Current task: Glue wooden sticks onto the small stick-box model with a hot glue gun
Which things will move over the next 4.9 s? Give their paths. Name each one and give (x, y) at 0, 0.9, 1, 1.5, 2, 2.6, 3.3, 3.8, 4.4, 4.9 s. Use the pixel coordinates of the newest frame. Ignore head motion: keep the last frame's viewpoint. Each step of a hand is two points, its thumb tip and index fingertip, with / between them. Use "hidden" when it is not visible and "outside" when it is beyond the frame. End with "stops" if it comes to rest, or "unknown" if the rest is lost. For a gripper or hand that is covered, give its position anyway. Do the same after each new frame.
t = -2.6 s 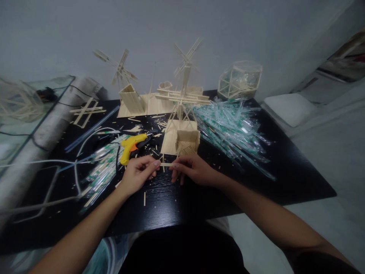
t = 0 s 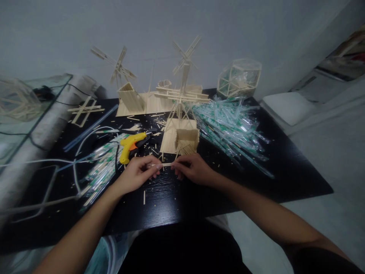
left hand: (161, 165)/(161, 170) (161, 167)/(164, 172) (160, 167)/(165, 172) (165, 168)/(163, 173) (162, 169)/(168, 172) (164, 168)/(164, 177) (161, 168)/(160, 173) (163, 167)/(165, 173) (163, 169)/(164, 173) (168, 169)/(159, 176)

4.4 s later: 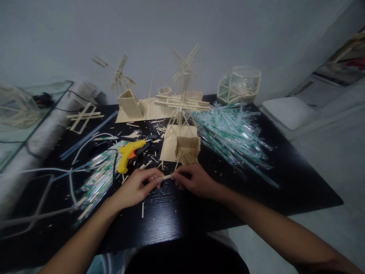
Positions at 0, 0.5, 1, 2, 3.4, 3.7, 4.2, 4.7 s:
short wooden stick piece: (167, 177) (168, 180) (167, 173) (175, 169) (175, 168) (177, 167) (172, 166) (171, 167)
left hand: (163, 179)/(164, 183) (168, 179)/(159, 186) (164, 176)/(163, 180) (160, 166)/(157, 170) (167, 155)/(164, 162) (156, 153)/(148, 164) (134, 152)/(127, 163) (135, 158)/(138, 163)
right hand: (171, 176)/(175, 186) (168, 181)/(174, 190) (170, 172)/(173, 177) (179, 167)/(176, 166) (177, 169)/(175, 168) (178, 165)/(178, 162) (171, 177)/(172, 156) (171, 184)/(171, 155)

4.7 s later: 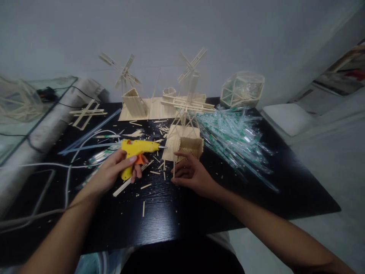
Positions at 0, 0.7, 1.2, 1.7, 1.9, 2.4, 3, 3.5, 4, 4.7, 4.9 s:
yellow hot glue gun: (136, 151) (143, 163) (145, 166) (145, 166) (145, 166) (145, 165) (143, 160) (141, 157) (131, 143) (137, 146) (137, 148)
short wooden stick piece: (174, 167) (176, 166) (176, 167) (176, 168) (176, 169) (176, 171) (175, 172) (175, 173) (186, 155) (195, 149) (196, 147)
left hand: (139, 156)/(141, 162) (142, 164)/(150, 176) (144, 167)/(145, 182) (144, 170)/(144, 183) (145, 170)/(144, 184) (145, 168)/(143, 182) (145, 163)/(138, 181) (145, 160)/(137, 178) (133, 150)/(129, 156) (134, 148)/(129, 152) (165, 168)/(164, 168)
right hand: (173, 184)/(174, 155) (176, 186)/(175, 155) (176, 187)/(174, 156) (176, 189)/(174, 157) (176, 189)/(174, 157) (176, 190)/(173, 158) (176, 192)/(173, 159) (177, 194)/(173, 159) (182, 175)/(189, 143) (189, 164)/(199, 138) (191, 160)/(202, 136)

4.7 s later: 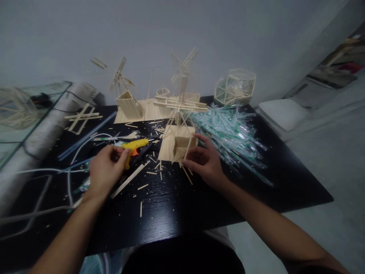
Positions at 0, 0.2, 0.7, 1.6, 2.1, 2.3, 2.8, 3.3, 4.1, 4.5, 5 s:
short wooden stick piece: (188, 148) (190, 146) (190, 146) (174, 162) (170, 168) (170, 168) (170, 170) (169, 170) (169, 172) (169, 172) (169, 175)
thin wooden stick: hidden hidden hidden (160, 165) (165, 170) (166, 170) (167, 170) (167, 171) (167, 172) (168, 173) (168, 176)
left hand: (129, 150)/(124, 154) (161, 168)/(160, 168) (175, 167)/(181, 163) (156, 158)/(155, 156) (165, 164)/(164, 159) (165, 164)/(165, 160) (166, 166)/(165, 161) (167, 166)/(167, 161) (167, 166)/(166, 161) (168, 166)/(166, 162) (168, 165)/(168, 165)
right hand: (182, 162)/(192, 137) (184, 159)/(195, 134) (183, 160)/(195, 135) (174, 177)/(173, 150) (172, 181)/(168, 156) (173, 182)/(167, 157) (173, 183)/(166, 158) (173, 184)/(165, 160) (173, 184)/(163, 160) (169, 189)/(163, 158) (169, 190)/(163, 161)

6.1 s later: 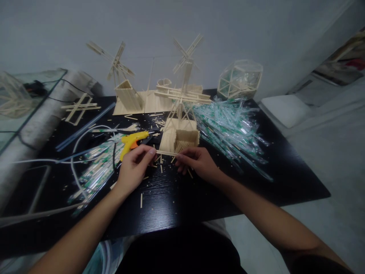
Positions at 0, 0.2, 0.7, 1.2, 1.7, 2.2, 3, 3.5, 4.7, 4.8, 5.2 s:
short wooden stick piece: (167, 152) (167, 152) (168, 153) (170, 155) (170, 156) (170, 155) (168, 155) (167, 155) (156, 176) (158, 182) (165, 188)
thin wooden stick: (167, 154) (167, 154) (167, 155) (169, 156) (169, 157) (169, 156) (168, 156) (167, 156) (156, 177) (158, 184) (165, 189)
left hand: (156, 150)/(156, 156) (156, 151)/(157, 155) (160, 155)/(158, 150) (163, 158)/(161, 153) (163, 159)/(162, 155) (164, 158)/(161, 154) (157, 154)/(157, 160) (161, 159)/(161, 155) (147, 180)/(146, 177) (149, 189)/(150, 185) (156, 191)/(159, 188)
right hand: (175, 156)/(177, 161) (175, 156)/(177, 161) (175, 156)/(176, 160) (175, 162)/(175, 153) (176, 158)/(176, 154) (175, 160)/(176, 152) (177, 157)/(176, 153) (176, 157)/(176, 153) (195, 165)/(195, 170) (198, 171)/(197, 180) (179, 191)/(175, 188)

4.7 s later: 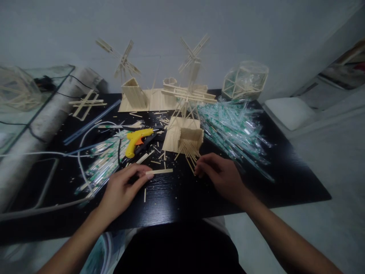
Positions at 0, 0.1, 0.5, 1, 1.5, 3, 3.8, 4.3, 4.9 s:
short wooden stick piece: (160, 171) (162, 177) (168, 184) stops
thin wooden stick: (160, 173) (162, 179) (168, 185) stops
left hand: (151, 175)/(151, 172) (153, 184)/(154, 180) (160, 187)/(162, 183) (160, 185)/(164, 184) (162, 185)/(165, 185) (164, 185)/(166, 185) (163, 184)/(166, 185) (163, 183)/(162, 186) (159, 183)/(158, 185)
right hand: (199, 162)/(198, 167) (201, 168)/(200, 177) (181, 187)/(178, 184) (178, 182)/(174, 182) (176, 182)/(173, 181) (171, 183)/(169, 184) (175, 183)/(172, 180) (178, 183)/(176, 180) (189, 210)/(190, 219)

